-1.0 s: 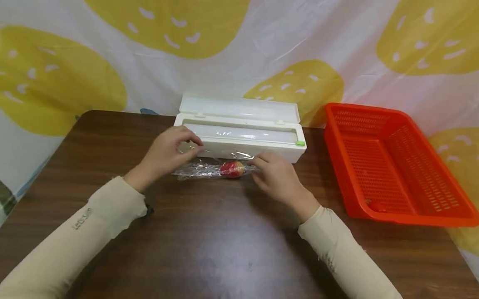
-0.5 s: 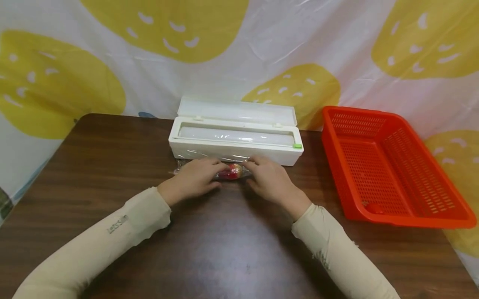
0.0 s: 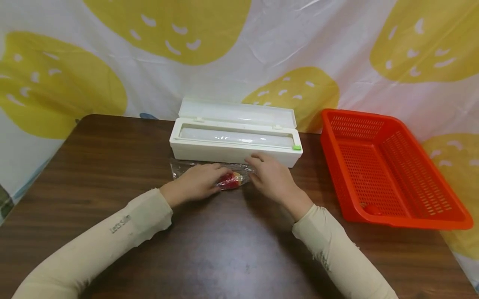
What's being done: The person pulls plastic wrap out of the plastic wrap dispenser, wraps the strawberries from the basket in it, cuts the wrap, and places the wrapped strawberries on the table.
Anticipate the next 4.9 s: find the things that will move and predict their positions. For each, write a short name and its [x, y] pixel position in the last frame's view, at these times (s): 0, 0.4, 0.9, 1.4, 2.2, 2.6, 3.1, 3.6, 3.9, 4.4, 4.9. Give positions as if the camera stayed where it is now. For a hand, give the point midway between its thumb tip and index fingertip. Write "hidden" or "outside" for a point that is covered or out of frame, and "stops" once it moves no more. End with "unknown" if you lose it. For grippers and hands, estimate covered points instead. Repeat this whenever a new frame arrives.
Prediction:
red-yellow strawberry in plastic wrap: [231, 179] [229, 188] [229, 193] [230, 193] [231, 188] [233, 185] [234, 184] [235, 184] [237, 185] [236, 195] [240, 182]
left hand: [225, 179] [222, 185] [227, 191] [227, 190] [228, 183] [228, 177] [231, 180] [230, 179] [231, 176] [236, 193] [242, 177]
right hand: [242, 165] [247, 174] [247, 183] [243, 181] [233, 188] [234, 185] [238, 183] [239, 181] [242, 179] [251, 176] [251, 139]

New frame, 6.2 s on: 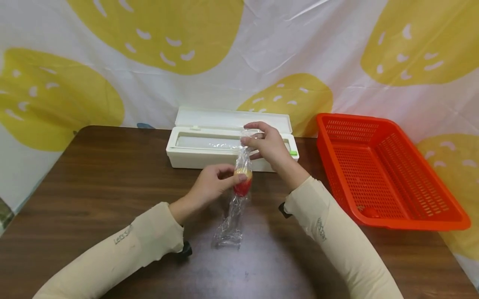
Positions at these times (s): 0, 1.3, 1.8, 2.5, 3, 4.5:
red-yellow strawberry in plastic wrap: [242, 182] [232, 163] [232, 164] [236, 175] [238, 183] [234, 190]
left hand: [241, 175] [228, 152] [230, 151] [234, 165] [238, 172] [237, 174]
right hand: [238, 135] [231, 165] [222, 182] [241, 180] [244, 161] [235, 168]

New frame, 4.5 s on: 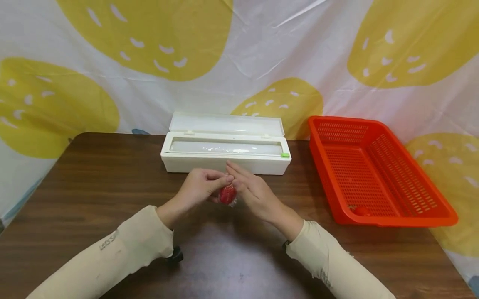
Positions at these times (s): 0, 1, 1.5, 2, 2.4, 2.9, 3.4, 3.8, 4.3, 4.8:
red-yellow strawberry in plastic wrap: [228, 193] [230, 186] [213, 186] [99, 186] stops
left hand: [231, 176] [229, 179] [210, 176] [101, 175] [104, 179] [100, 178] [110, 168] [148, 157] [192, 149] [189, 151]
right hand: [228, 171] [224, 187] [233, 183] [252, 188] [253, 188] [256, 193] [270, 200] [269, 190] [269, 152] [268, 153]

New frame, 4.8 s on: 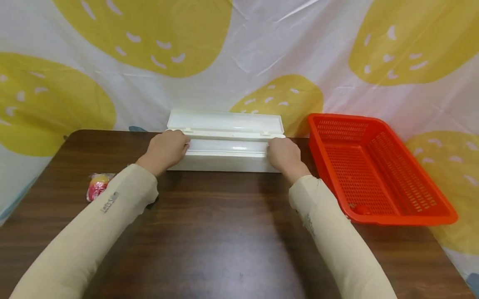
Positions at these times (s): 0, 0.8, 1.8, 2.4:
left hand: [187, 149] [190, 141] [189, 137] [187, 138]
right hand: [267, 151] [265, 143] stops

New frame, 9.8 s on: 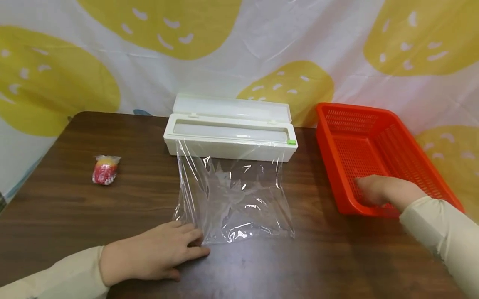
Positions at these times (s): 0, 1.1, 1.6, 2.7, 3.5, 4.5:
red strawberry with green stem: hidden [236, 204] [238, 216] [235, 227] [236, 230] [233, 232]
left hand: [196, 256] [232, 212] [234, 212] [232, 224] [227, 224] [222, 224]

